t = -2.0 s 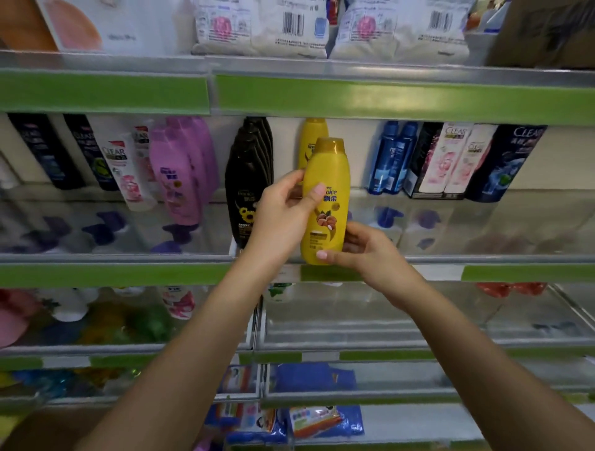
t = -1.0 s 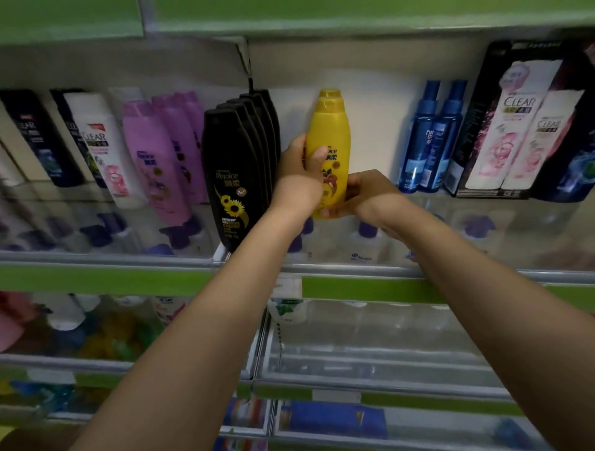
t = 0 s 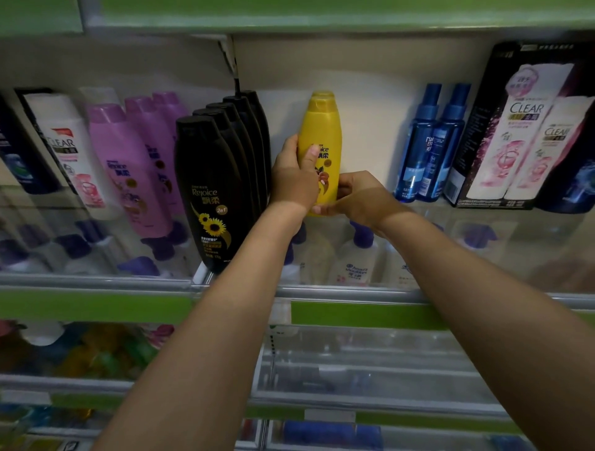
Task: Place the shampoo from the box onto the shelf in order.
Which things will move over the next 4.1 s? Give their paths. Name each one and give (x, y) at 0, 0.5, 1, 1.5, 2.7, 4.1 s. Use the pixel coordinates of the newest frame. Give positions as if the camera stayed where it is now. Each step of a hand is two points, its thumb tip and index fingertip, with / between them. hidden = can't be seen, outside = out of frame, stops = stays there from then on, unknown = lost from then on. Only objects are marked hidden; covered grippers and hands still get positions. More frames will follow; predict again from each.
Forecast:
left hand: (311, 143)/(306, 137) (310, 159)/(281, 154) (273, 252)/(274, 230) outside outside outside
right hand: (311, 213)/(314, 192) (319, 217)/(330, 188) (307, 266)/(323, 229) outside outside outside

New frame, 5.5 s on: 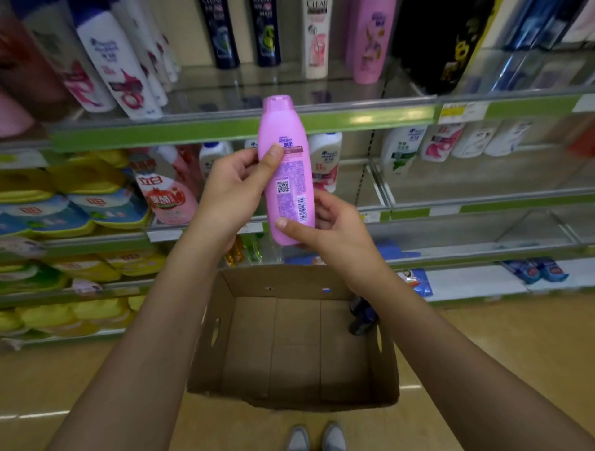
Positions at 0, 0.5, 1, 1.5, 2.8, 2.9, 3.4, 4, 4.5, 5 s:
pink Rejoice shampoo bottle: (286, 170) (281, 137) (289, 118) (296, 112) (382, 42) (378, 45) (372, 58) (368, 55) (374, 68) (374, 68)
left hand: (280, 148)/(291, 153) (270, 94)/(291, 109) (322, 79)/(291, 71) (315, 48)/(293, 34) outside (396, 3)/outside (388, 18)/(378, 12) (384, 22)/(374, 13) (380, 37)/(358, 28) (355, 139)/(350, 129)
right hand: (279, 225)/(290, 200) (261, 202)/(278, 168) (269, 195)/(273, 175) (290, 190)/(280, 168) (388, 89)/(382, 75) (387, 89)/(382, 73) (377, 95)/(376, 79) (376, 92)/(374, 75) (384, 94)/(396, 71) (378, 153)/(385, 139)

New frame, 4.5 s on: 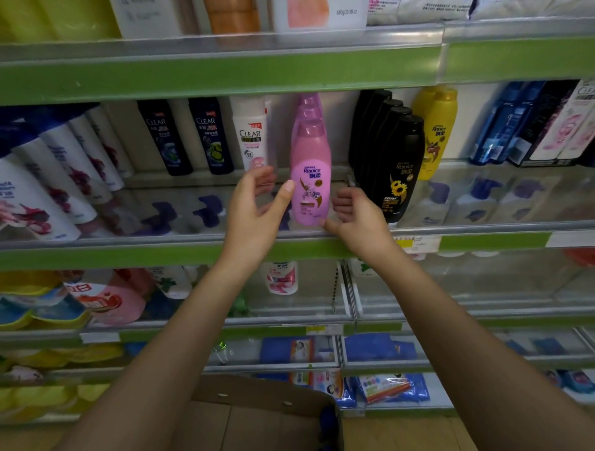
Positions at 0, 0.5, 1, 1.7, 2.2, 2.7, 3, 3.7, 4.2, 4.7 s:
navy Clear shampoo bottle with mint graphic: outside outside outside outside outside (278, 437) outside outside outside outside
left hand: (291, 181)/(273, 165) (260, 291)/(260, 274) (255, 433)/(256, 420) outside outside/(327, 446) (280, 422)/(281, 414) (219, 426)/(231, 420) outside outside outside
right hand: (316, 222)/(334, 194) (297, 298)/(304, 284) (295, 435)/(301, 420) outside outside outside outside outside outside outside

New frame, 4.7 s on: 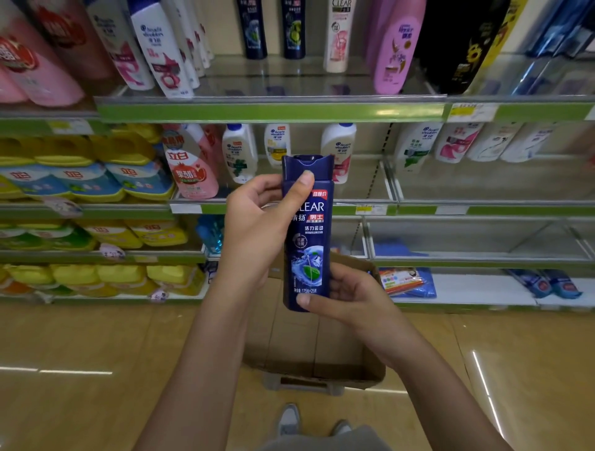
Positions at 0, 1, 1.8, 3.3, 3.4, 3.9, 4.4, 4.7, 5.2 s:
navy Clear shampoo bottle with mint graphic: (308, 233) (301, 182) (242, 113) (241, 26) (243, 24) (244, 21) (246, 23) (246, 28) (246, 28)
left hand: (312, 176)/(299, 178) (304, 108)/(309, 113) (229, 32)/(238, 40) outside outside outside outside (231, 3)/outside (297, 162)/(291, 153)
right hand: (301, 301)/(296, 269) (297, 259)/(290, 226) (249, 191)/(242, 164) (241, 78)/(245, 57) (243, 75)/(247, 55) (244, 74)/(248, 53) (247, 74)/(258, 49) (257, 70)/(275, 54) (308, 164)/(311, 151)

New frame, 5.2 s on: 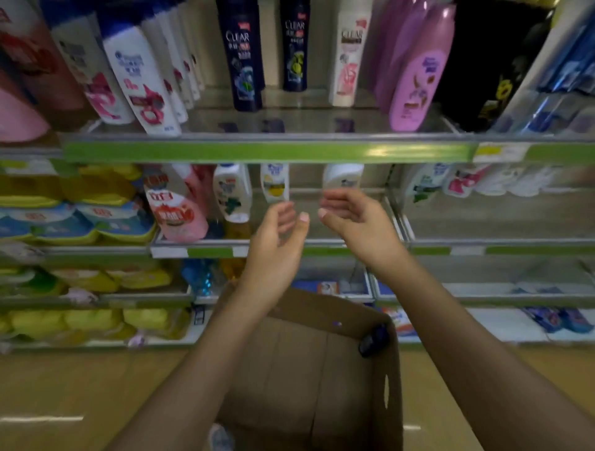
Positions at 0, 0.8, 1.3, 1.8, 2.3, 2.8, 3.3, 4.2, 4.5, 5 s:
navy Clear shampoo bottle with lime graphic: (374, 341) (374, 341) (374, 341) (373, 335) (363, 299) (348, 247) (302, 189) (295, 179) (283, 194) (304, 180)
left hand: (306, 213)/(297, 199) (356, 339)/(355, 335) (379, 340)/(372, 322) (388, 346)/(379, 326) (373, 301)/(373, 283) (348, 224)/(356, 220) (291, 112)/(329, 135) (318, 107)/(299, 101) (306, 113)/(316, 119) (356, 136)/(310, 102)
right hand: (318, 213)/(321, 196) (378, 374)/(383, 363) (373, 383)/(372, 366) (361, 388)/(360, 374) (367, 367)/(368, 352) (347, 309)/(344, 281) (314, 250)/(288, 240) (284, 267)/(279, 225) (285, 285)/(267, 247) (276, 283)/(280, 234)

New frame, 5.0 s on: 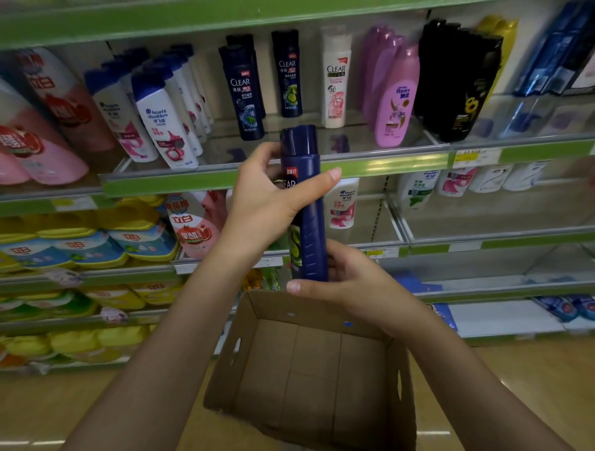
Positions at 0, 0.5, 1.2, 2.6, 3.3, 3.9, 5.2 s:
navy Clear shampoo bottle with lime graphic: (305, 205) (317, 202) (317, 178) (285, 89) (287, 86) (285, 83) (157, 84)
left hand: (338, 174)/(304, 148) (309, 154)/(324, 164) (314, 139)/(316, 130) (282, 71)/(284, 68) (285, 68)/(285, 66) (288, 79)/(282, 78) (38, 181)/(41, 173)
right hand: (289, 286)/(289, 249) (303, 278)/(289, 253) (313, 244)/(305, 215) (287, 135)/(293, 110) (289, 131)/(298, 111) (289, 134)/(305, 111) (92, 149)/(100, 129)

